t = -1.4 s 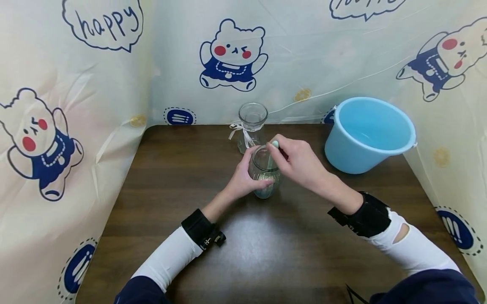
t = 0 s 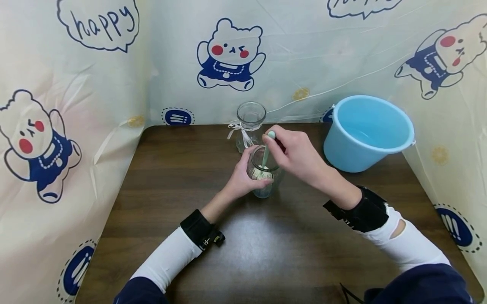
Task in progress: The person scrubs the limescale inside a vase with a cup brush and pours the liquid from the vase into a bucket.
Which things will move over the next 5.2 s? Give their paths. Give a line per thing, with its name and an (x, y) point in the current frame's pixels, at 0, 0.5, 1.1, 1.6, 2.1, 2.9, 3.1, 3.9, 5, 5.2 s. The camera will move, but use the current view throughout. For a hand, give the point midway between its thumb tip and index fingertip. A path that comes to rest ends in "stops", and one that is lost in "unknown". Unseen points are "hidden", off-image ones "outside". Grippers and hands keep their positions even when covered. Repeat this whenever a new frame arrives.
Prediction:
green-handled sponge cup brush: (264, 164) (267, 157) (273, 152) (273, 150) (276, 152) (278, 152) (278, 156) (278, 158) (270, 165) (269, 165)
right hand: (258, 144) (265, 136) (273, 127) (274, 124) (273, 127) (274, 126) (272, 128) (275, 131) (265, 142) (264, 143)

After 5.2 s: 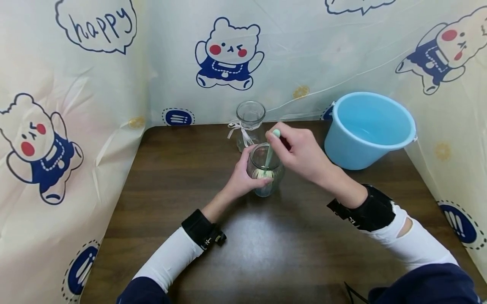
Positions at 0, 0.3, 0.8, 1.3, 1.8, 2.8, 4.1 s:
green-handled sponge cup brush: (267, 164) (265, 171) (265, 171) (265, 170) (264, 170) (268, 156) (270, 151)
right hand: (262, 142) (257, 153) (258, 154) (259, 152) (261, 150) (272, 127) (275, 124)

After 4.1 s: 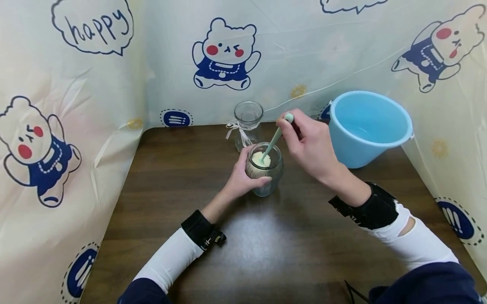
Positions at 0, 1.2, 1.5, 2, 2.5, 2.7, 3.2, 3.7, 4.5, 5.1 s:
green-handled sponge cup brush: (268, 150) (270, 148) (268, 152) (270, 154) (273, 154) (275, 156) (273, 155) (272, 156) (263, 157) (263, 161)
right hand: (272, 124) (267, 129) (262, 135) (262, 137) (264, 135) (265, 134) (268, 130) (270, 128) (257, 135) (259, 140)

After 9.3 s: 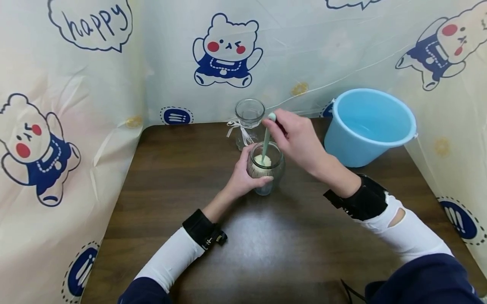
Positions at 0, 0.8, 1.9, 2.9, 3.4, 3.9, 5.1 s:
green-handled sponge cup brush: (265, 151) (267, 158) (274, 154) (279, 159) (277, 163) (271, 170) (271, 168)
right hand: (260, 127) (260, 134) (269, 127) (276, 132) (269, 137) (260, 147) (262, 145)

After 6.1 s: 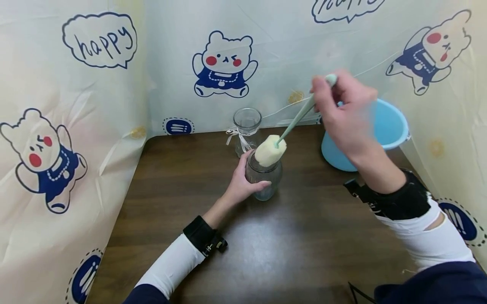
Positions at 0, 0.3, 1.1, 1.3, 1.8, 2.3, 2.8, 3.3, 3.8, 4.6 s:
green-handled sponge cup brush: (292, 125) (328, 126) (350, 217) (350, 220) (347, 222) stops
left hand: (256, 166) (256, 167) (256, 167) (255, 167) (255, 167) (254, 167) (241, 160) (215, 167) (207, 172) (209, 174)
right hand: (308, 86) (353, 75) (314, 181) (313, 186) (312, 190) (311, 190) (308, 183) (300, 172) (290, 165) (257, 167)

